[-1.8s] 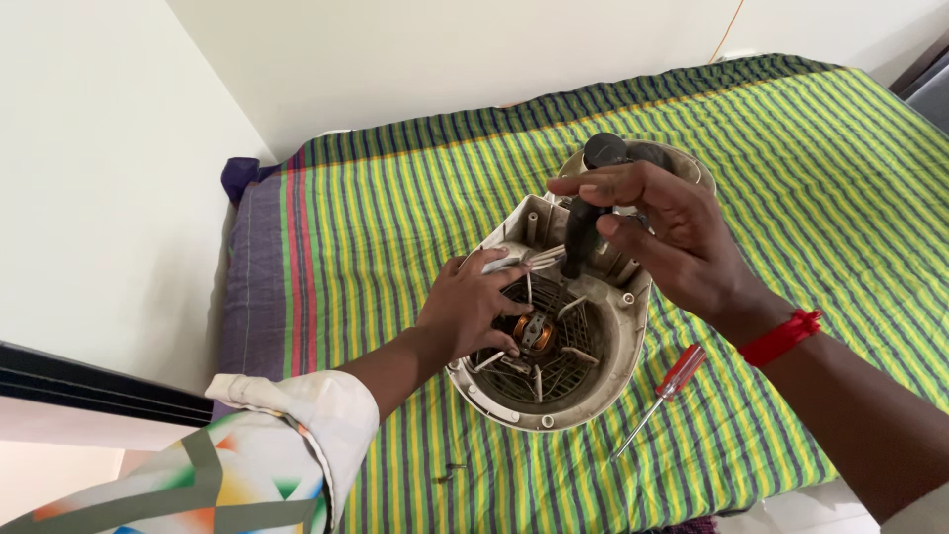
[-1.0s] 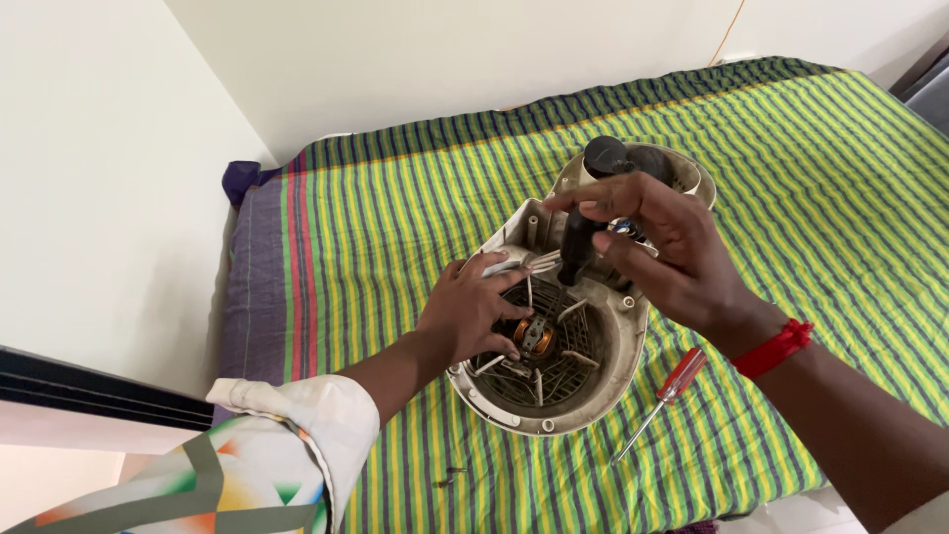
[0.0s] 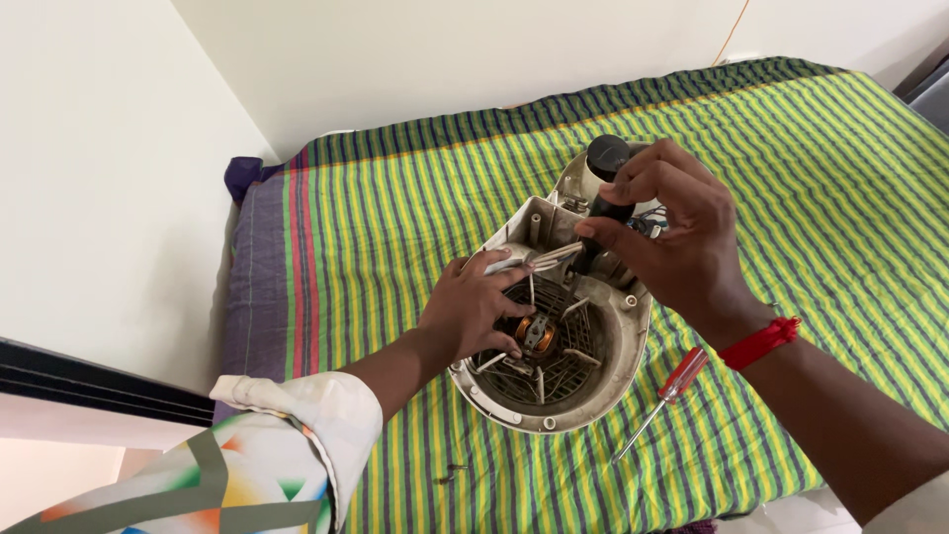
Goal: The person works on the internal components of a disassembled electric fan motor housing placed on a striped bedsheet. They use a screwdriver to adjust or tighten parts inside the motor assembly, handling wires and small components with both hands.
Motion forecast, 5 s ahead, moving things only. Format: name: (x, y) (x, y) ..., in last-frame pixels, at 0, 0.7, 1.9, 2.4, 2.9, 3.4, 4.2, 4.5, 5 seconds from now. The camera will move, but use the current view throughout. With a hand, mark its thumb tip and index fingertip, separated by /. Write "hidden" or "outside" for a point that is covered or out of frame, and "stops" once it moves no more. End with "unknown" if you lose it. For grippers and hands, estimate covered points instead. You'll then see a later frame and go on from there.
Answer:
black-handled screwdriver: (586, 258) (583, 258) (576, 258) (580, 257) (586, 253) (578, 257) (580, 251) (588, 237) (596, 233)
left hand: (514, 359)/(530, 316) (516, 362)/(531, 317) (521, 363)/(528, 319) (521, 363)/(527, 319) (517, 361)/(528, 318) (517, 362)/(528, 318) (582, 283)/(569, 247) (606, 268)/(601, 232) (596, 255)/(605, 230)
right hand: (581, 227)/(618, 211) (583, 231)/(615, 211) (611, 236)/(599, 203) (595, 235)/(603, 189) (603, 224)/(620, 190) (598, 227)/(602, 193) (607, 221)/(593, 185) (605, 232)/(604, 193) (612, 227)/(593, 188)

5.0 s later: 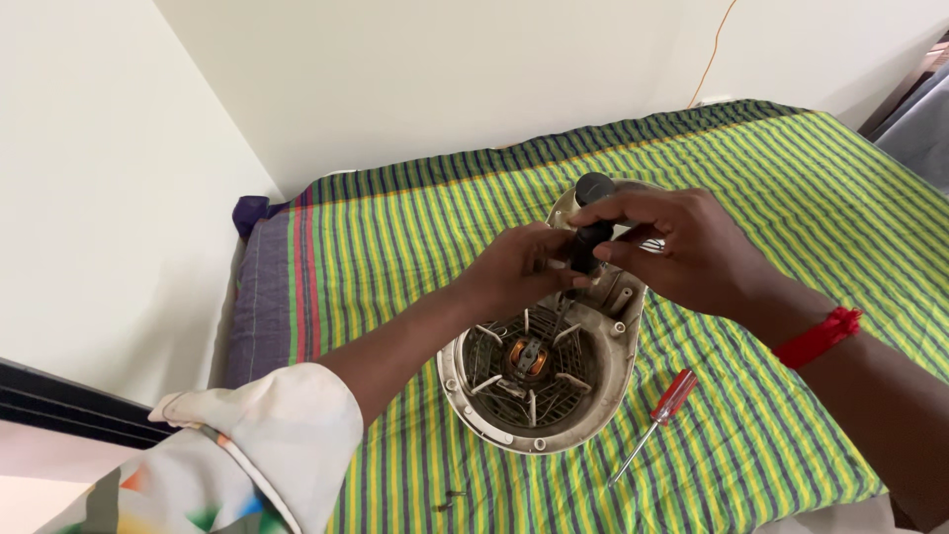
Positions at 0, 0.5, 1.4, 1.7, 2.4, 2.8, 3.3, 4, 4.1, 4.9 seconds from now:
black-handled screwdriver: (583, 261) (586, 249) (588, 253) (590, 258) (604, 241) (587, 256) (602, 248) (582, 258) (577, 259) (589, 251)
left hand: (584, 282)/(592, 259) (586, 293)/(581, 238) (585, 279)/(597, 257) (588, 297)/(597, 250) (602, 282)/(594, 219) (590, 289)/(600, 215) (613, 298)/(607, 213) (595, 287)/(535, 157) (584, 290)/(525, 161) (595, 292)/(586, 184)
right hand: (596, 255)/(577, 219) (583, 262)/(585, 213) (591, 262)/(566, 227) (590, 269)/(594, 236) (565, 263)/(597, 230) (593, 269)/(581, 233) (579, 262)/(615, 250) (564, 282)/(560, 237) (576, 282)/(554, 238) (572, 270)/(584, 229)

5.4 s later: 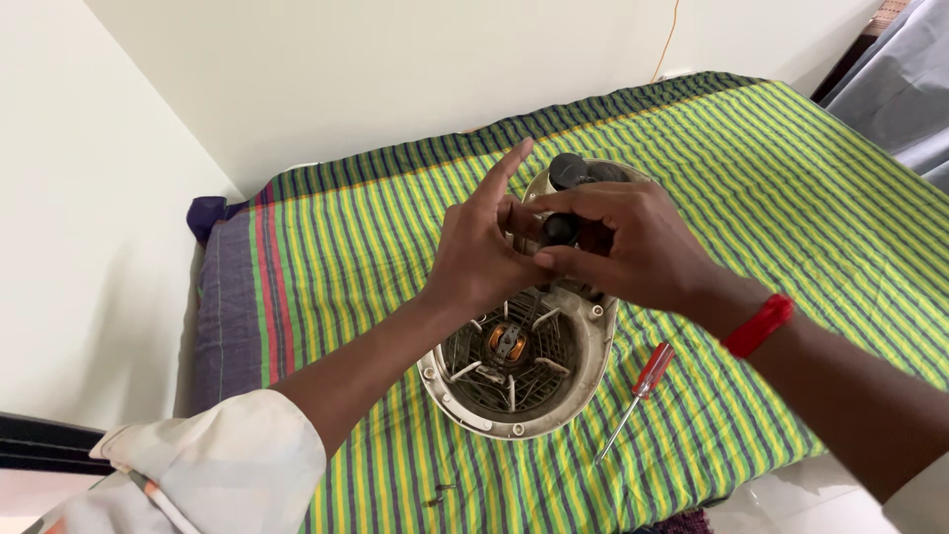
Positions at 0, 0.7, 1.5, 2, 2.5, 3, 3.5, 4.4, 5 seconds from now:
black-handled screwdriver: (558, 234) (560, 236) (548, 246) (537, 264) (538, 275) (545, 275) (543, 274) (553, 276) (540, 281)
left hand: (559, 264)/(524, 139) (569, 266)/(522, 142) (559, 270)/(517, 160) (501, 371)/(498, 285) (500, 371)/(495, 326) stops
right hand: (543, 267)/(534, 206) (562, 254)/(548, 217) (551, 246)/(520, 215) (544, 238)/(524, 202) (544, 249)/(523, 212) (557, 262)/(534, 225) (542, 256)/(540, 218) (547, 259)/(552, 229) (546, 266)/(531, 234)

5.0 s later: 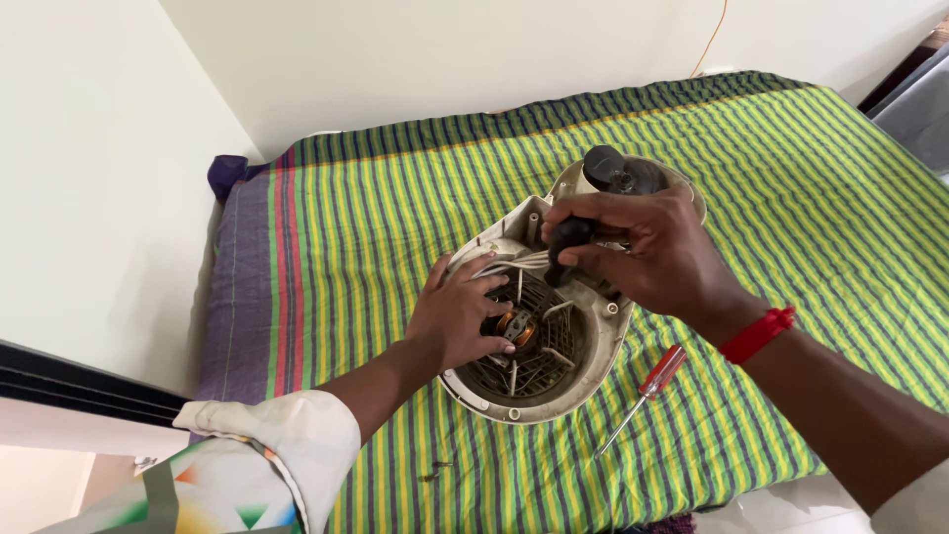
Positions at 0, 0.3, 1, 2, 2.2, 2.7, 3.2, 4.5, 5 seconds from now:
black-handled screwdriver: (558, 270) (558, 265) (591, 172) (691, 281) (700, 276) (567, 293) (564, 287) (623, 370) (605, 379)
white fan motor housing: (569, 283) (570, 283) (574, 263) stops
small dark screw: (440, 464) (440, 464) (440, 464) (437, 453) (434, 451) (519, 328) (551, 318) (510, 303) (511, 305)
left hand: (508, 355)/(508, 315) (509, 353)/(508, 316) (420, 286)/(417, 273) (429, 455)/(425, 453) (427, 450)/(422, 445) (502, 331)/(493, 341) (536, 320)/(529, 331) (494, 309)/(497, 307) (497, 312)/(498, 310)
right hand: (565, 255)/(554, 221) (553, 246)/(553, 201) (628, 91)/(625, 27) (667, 190)/(639, 178) (663, 185)/(635, 181) (542, 320)/(540, 314) (542, 313)/(543, 312) (571, 473)/(578, 446) (566, 465)/(549, 447)

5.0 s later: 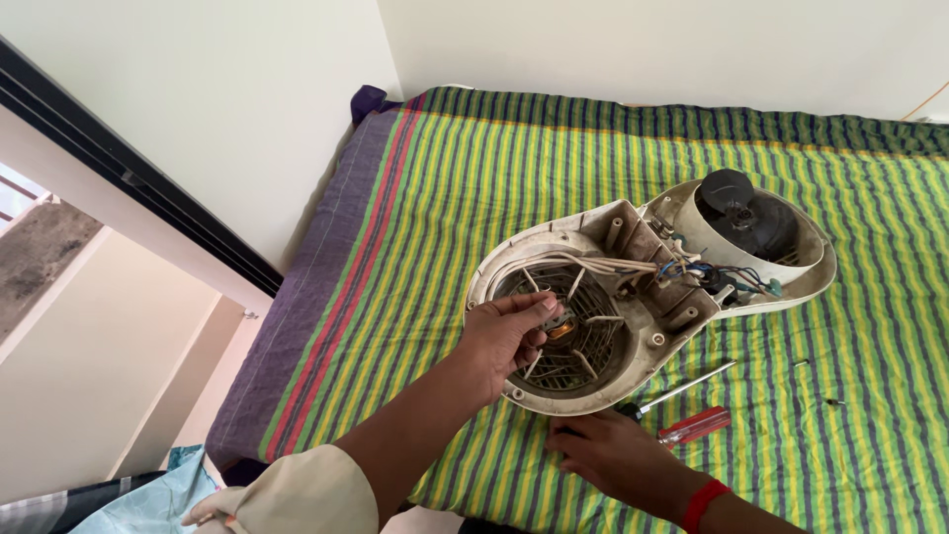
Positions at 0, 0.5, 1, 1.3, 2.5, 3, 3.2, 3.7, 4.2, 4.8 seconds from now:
small dark screw: (559, 301) (553, 286) (571, 263) (572, 255) (578, 316) (572, 336) (573, 337) (575, 318) (561, 309) (573, 307)
left hand: (549, 304)/(552, 303) (550, 290)/(553, 290) (564, 262)/(566, 270) (565, 256)/(568, 260) (552, 385)/(521, 359) (554, 375)/(534, 338) (557, 373)/(532, 335) (557, 374)/(534, 337) (502, 332)/(464, 292) (526, 332)/(494, 262)
right hand: (563, 474)/(554, 450) (598, 341)/(604, 336) (583, 267)/(582, 260) (586, 260)/(583, 251) (590, 315)/(583, 307) (587, 339)/(583, 328) (587, 341)/(580, 328) (585, 324)/(581, 317) (567, 307)/(570, 303) (581, 308)/(589, 302)

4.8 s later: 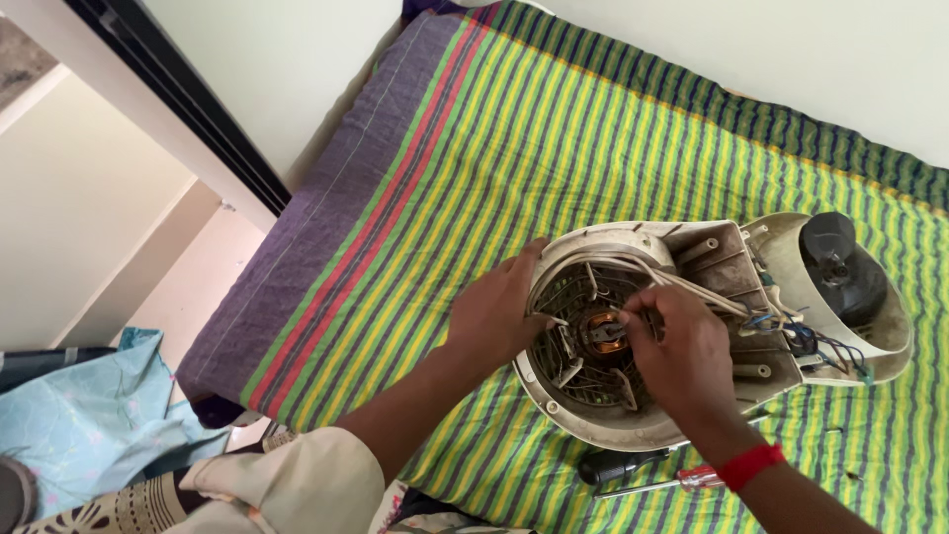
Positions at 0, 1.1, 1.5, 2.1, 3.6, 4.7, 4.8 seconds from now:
left hand: (555, 326)/(539, 239) (558, 328)/(554, 228) (566, 388)/(546, 238) (556, 391)/(546, 247) (531, 286)/(529, 257) (529, 288)/(526, 271) (530, 288)/(526, 270)
right hand: (623, 315)/(632, 311) (591, 382)/(599, 376) (598, 372)/(605, 367) (598, 376)/(596, 359) (619, 303)/(613, 294) (589, 363)/(606, 300) (590, 362)/(605, 299)

